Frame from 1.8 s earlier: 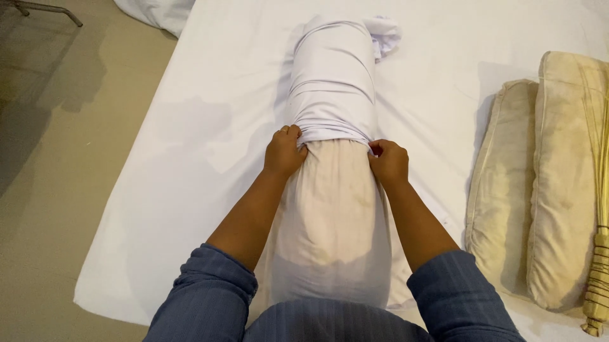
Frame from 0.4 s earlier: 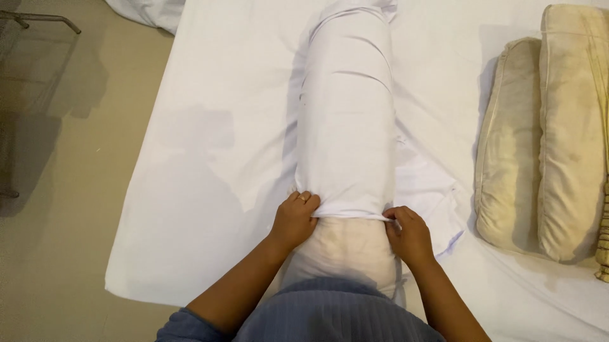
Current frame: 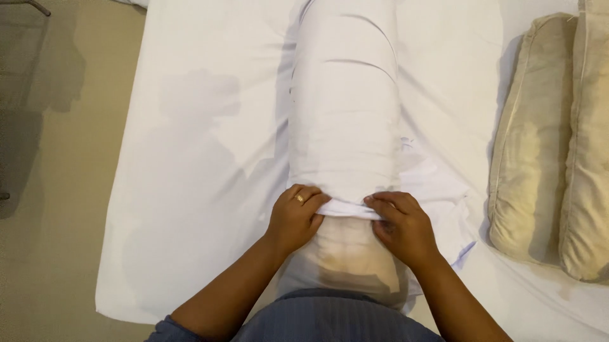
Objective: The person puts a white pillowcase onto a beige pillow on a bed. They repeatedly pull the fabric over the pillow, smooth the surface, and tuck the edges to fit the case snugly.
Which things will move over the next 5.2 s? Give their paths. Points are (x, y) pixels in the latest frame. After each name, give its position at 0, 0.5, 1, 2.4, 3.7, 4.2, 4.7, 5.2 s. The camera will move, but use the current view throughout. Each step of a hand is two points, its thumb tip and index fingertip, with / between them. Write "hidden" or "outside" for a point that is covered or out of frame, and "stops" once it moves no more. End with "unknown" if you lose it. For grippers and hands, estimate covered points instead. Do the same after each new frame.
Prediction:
beige bolster pillow: (344, 247) (346, 261) (342, 245) (337, 249) (344, 250) (364, 273) (320, 247) (327, 259)
white bolster pillowcase: (344, 105) (340, 111) (339, 99) (332, 102) (347, 106) (347, 137) (336, 154) (347, 164)
left hand: (320, 207)/(329, 198) (324, 243)/(332, 232) (329, 138)/(329, 128) (317, 124)/(316, 103) (319, 174)/(323, 158) (358, 258)/(366, 251) (376, 282)/(375, 248) (339, 309)/(360, 298)
right hand: (378, 219)/(367, 204) (375, 253)/(365, 239) (355, 139)/(352, 126) (366, 125)/(362, 114) (385, 176)/(381, 157) (403, 212)/(402, 200) (394, 237)/(392, 232) (395, 269)/(389, 265)

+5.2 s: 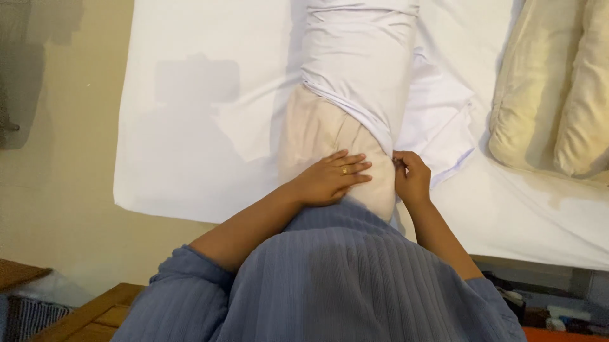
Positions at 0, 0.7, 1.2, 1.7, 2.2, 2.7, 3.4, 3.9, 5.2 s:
beige bolster pillow: (338, 143) (333, 146) (329, 133) (354, 131) (363, 129) (342, 144) (337, 140) (360, 136) (336, 150)
white bolster pillowcase: (360, 57) (337, 15) (339, 3) (332, 25) (342, 22) (346, 22) (340, 16) (330, 22) (340, 30)
left hand: (348, 187)/(367, 177) (328, 158)/(317, 119) (342, 163)/(325, 116) (349, 156)/(341, 134) (345, 163)/(336, 131) (332, 181)/(339, 145) (332, 182)/(338, 149) (338, 180)/(336, 159) (356, 171)/(367, 147)
right hand: (399, 160)/(394, 157) (325, 82)/(316, 78) (320, 49)/(322, 54) (295, 113)/(300, 115) (300, 124)/(300, 119) (326, 103)/(324, 95) (297, 101)/(302, 97) (295, 139)/(297, 141) (370, 122)/(370, 116)

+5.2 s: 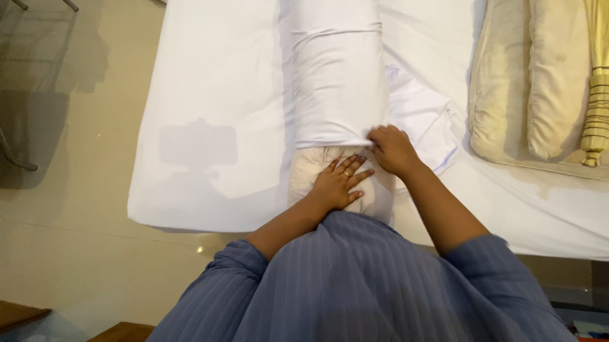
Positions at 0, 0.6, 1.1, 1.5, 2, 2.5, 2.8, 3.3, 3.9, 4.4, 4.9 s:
beige bolster pillow: (343, 176) (338, 178) (343, 173) (317, 160) (276, 145) (275, 157) (271, 157) (267, 150) (273, 153) (273, 185) (275, 179)
white bolster pillowcase: (339, 71) (344, 59) (344, 60) (310, 46) (251, 26) (258, 35) (252, 36) (254, 23) (260, 26) (253, 60) (267, 55)
left hand: (363, 194)/(371, 171) (356, 196)/(370, 180) (360, 206)/(373, 194) (302, 178)/(292, 153) (268, 185)/(242, 145) (238, 191)/(233, 155) (231, 197)/(225, 162) (227, 127)/(230, 114) (228, 132)/(228, 120) (217, 179)/(224, 170) (226, 134)/(228, 116)
right hand: (372, 148)/(371, 142) (382, 164)/(390, 151) (385, 177)/(385, 171) (311, 186)/(313, 156) (284, 162)/(284, 139) (265, 232)/(275, 185) (272, 236)/(281, 194) (305, 128)/(297, 116) (300, 115)/(299, 105) (315, 179)/(317, 174) (309, 128)/(315, 127)

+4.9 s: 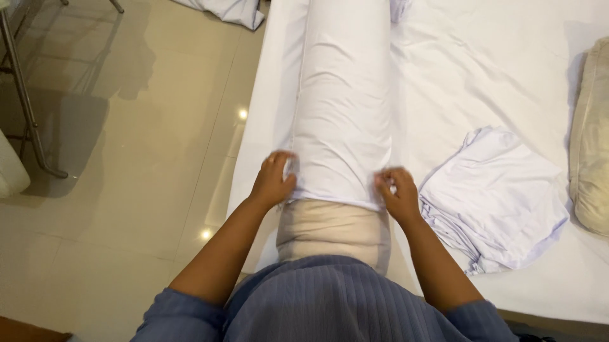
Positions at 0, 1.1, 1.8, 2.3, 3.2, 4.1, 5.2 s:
beige bolster pillow: (334, 228) (329, 214) (328, 219) (330, 219) (392, 248) outside (358, 240)
white bolster pillowcase: (344, 105) (335, 88) (332, 87) (315, 89) (306, 111) (349, 214) (361, 225)
left hand: (291, 177)/(294, 159) (308, 128)/(307, 129) (315, 143)/(312, 151) (302, 185)/(295, 167) (336, 241)/(315, 206) (326, 273)/(314, 246) (311, 325)/(307, 295)
right hand: (376, 181)/(381, 179) (360, 136)/(361, 131) (367, 168)/(367, 167) (361, 189)/(378, 174) (426, 243)/(444, 221) outside outside/(345, 337)

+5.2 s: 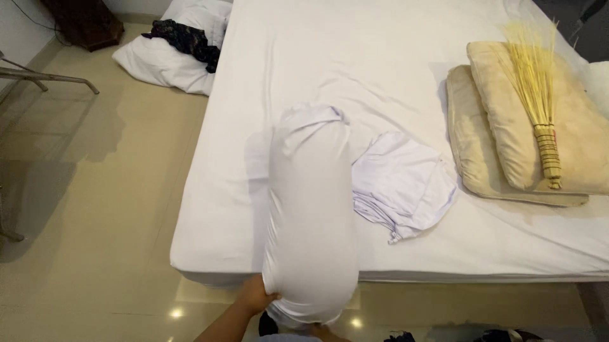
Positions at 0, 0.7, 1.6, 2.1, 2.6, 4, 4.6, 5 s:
beige bolster pillow: (311, 228) (335, 211) (340, 214) (340, 196) (339, 204) (339, 208) (348, 206) (352, 206)
white bolster pillowcase: (311, 214) (335, 203) (341, 204) (341, 184) (340, 193) (341, 200) (350, 198) (354, 198)
left hand: (276, 299)/(271, 277) (287, 214)/(282, 212) (338, 141)/(333, 142) (298, 146)/(293, 136) (319, 174)/(318, 175) (306, 195)/(308, 194) (339, 171)/(339, 171) (352, 180)/(351, 182)
right hand: outside/(314, 327) (397, 195)/(389, 194) (365, 164)/(377, 161) (389, 123)/(392, 116) (377, 192)/(378, 190) (383, 204)/(382, 194) (374, 203)/(376, 203) (375, 205)/(378, 207)

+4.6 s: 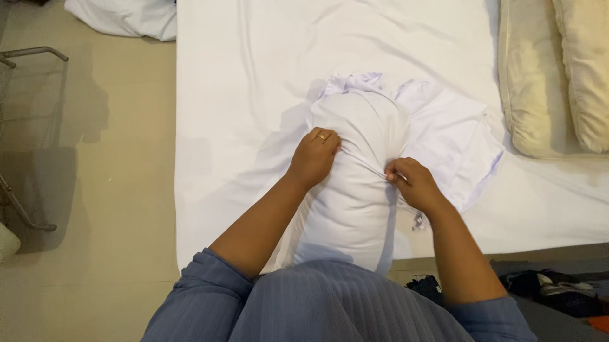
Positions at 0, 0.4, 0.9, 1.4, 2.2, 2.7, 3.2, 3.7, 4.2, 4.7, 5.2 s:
beige bolster pillow: (354, 185) (359, 187) (361, 183) (350, 177) (354, 182) (364, 176) (371, 176) (361, 178) (365, 180) (359, 180) (374, 171)
white bolster pillowcase: (356, 176) (361, 178) (364, 175) (352, 169) (355, 173) (366, 167) (371, 168) (362, 172) (366, 174) (360, 172) (375, 162)
left hand: (339, 145)/(338, 146) (354, 160)/(354, 162) (354, 184)/(351, 180) (333, 171)/(340, 155) (333, 176)/(331, 174) (326, 186)/(326, 178) (331, 174)/(325, 178) (317, 201)/(311, 205) (316, 188)/(311, 189) (310, 136)/(315, 141) (313, 144)/(314, 149)
right hand: (388, 178)/(390, 177) (389, 182)/(393, 183) (385, 204)/(388, 207) (389, 149)/(389, 147) (392, 172)/(391, 174) (390, 201)/(396, 194) (402, 193)/(409, 195) (401, 212)/(407, 217) (398, 220)/(402, 224) (415, 151)/(408, 148) (413, 154)/(410, 155)

